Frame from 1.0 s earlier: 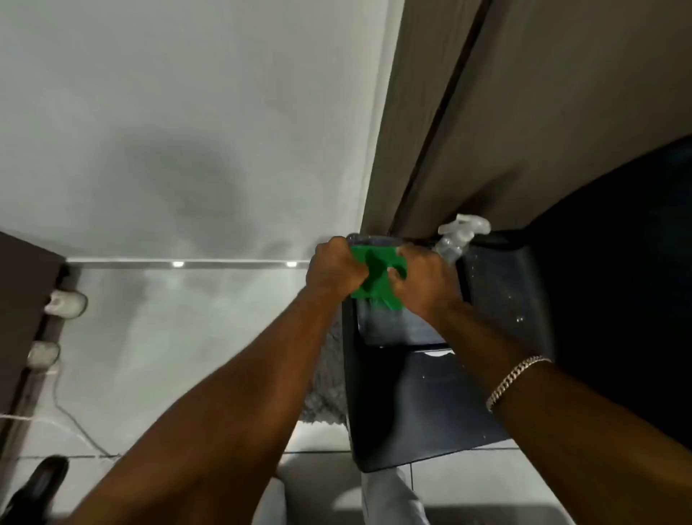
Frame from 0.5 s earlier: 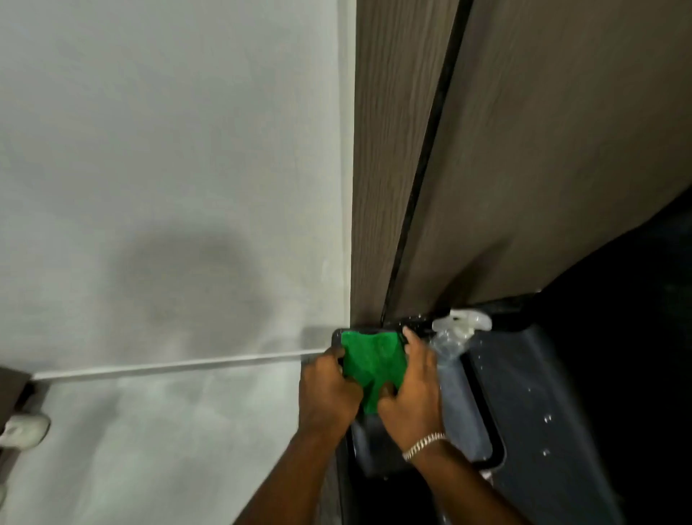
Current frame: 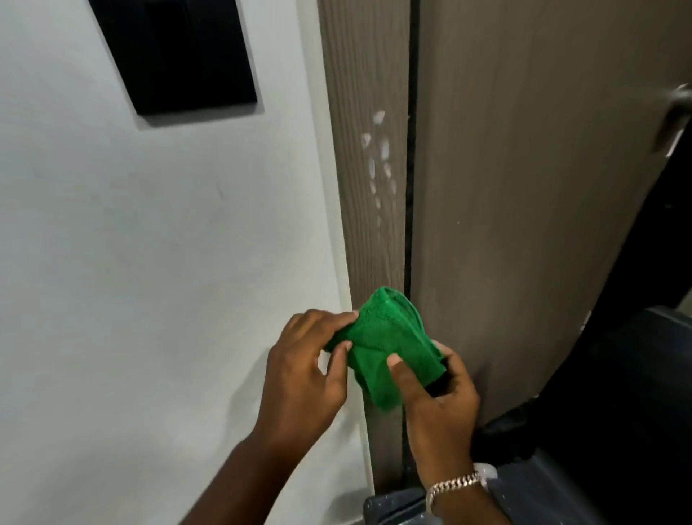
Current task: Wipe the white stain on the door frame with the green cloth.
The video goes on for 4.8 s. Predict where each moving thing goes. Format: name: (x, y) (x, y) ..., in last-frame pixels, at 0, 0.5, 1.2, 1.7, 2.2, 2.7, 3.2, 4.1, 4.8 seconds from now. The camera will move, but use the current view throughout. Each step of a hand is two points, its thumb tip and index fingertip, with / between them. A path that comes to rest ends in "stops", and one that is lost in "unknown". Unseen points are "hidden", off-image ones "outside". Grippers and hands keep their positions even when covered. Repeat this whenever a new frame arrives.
green cloth: (386, 344) (375, 303) (379, 287) (380, 284) (381, 238) (384, 229) (376, 216) (377, 139) (367, 99)
left hand: (345, 344)/(354, 316) (272, 234)/(301, 193) (292, 244)/(307, 168) (294, 238)/(299, 157) (298, 235)/(297, 151) (304, 224)/(301, 137) (306, 202)/(302, 120) (309, 197)/(291, 113) (304, 197)/(283, 114)
right hand: (389, 369)/(411, 352) (390, 297)/(418, 297) (339, 275)/(393, 246) (348, 276)/(395, 231) (329, 244)/(376, 192) (338, 226)/(382, 163) (322, 234)/(352, 165) (314, 165)/(356, 75) (302, 137)/(333, 34)

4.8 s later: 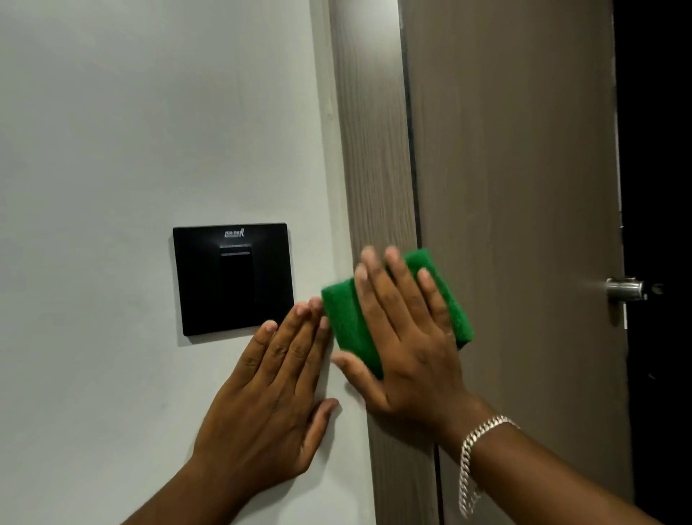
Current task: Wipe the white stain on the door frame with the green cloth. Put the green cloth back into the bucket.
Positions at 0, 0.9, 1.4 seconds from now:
green cloth: (396, 312) (393, 292) (412, 473)
left hand: (328, 396)/(313, 319) (373, 323)/(355, 314) (373, 479)/(361, 481)
right hand: (335, 343)/(365, 266) (392, 296)/(421, 220) (412, 482)/(453, 447)

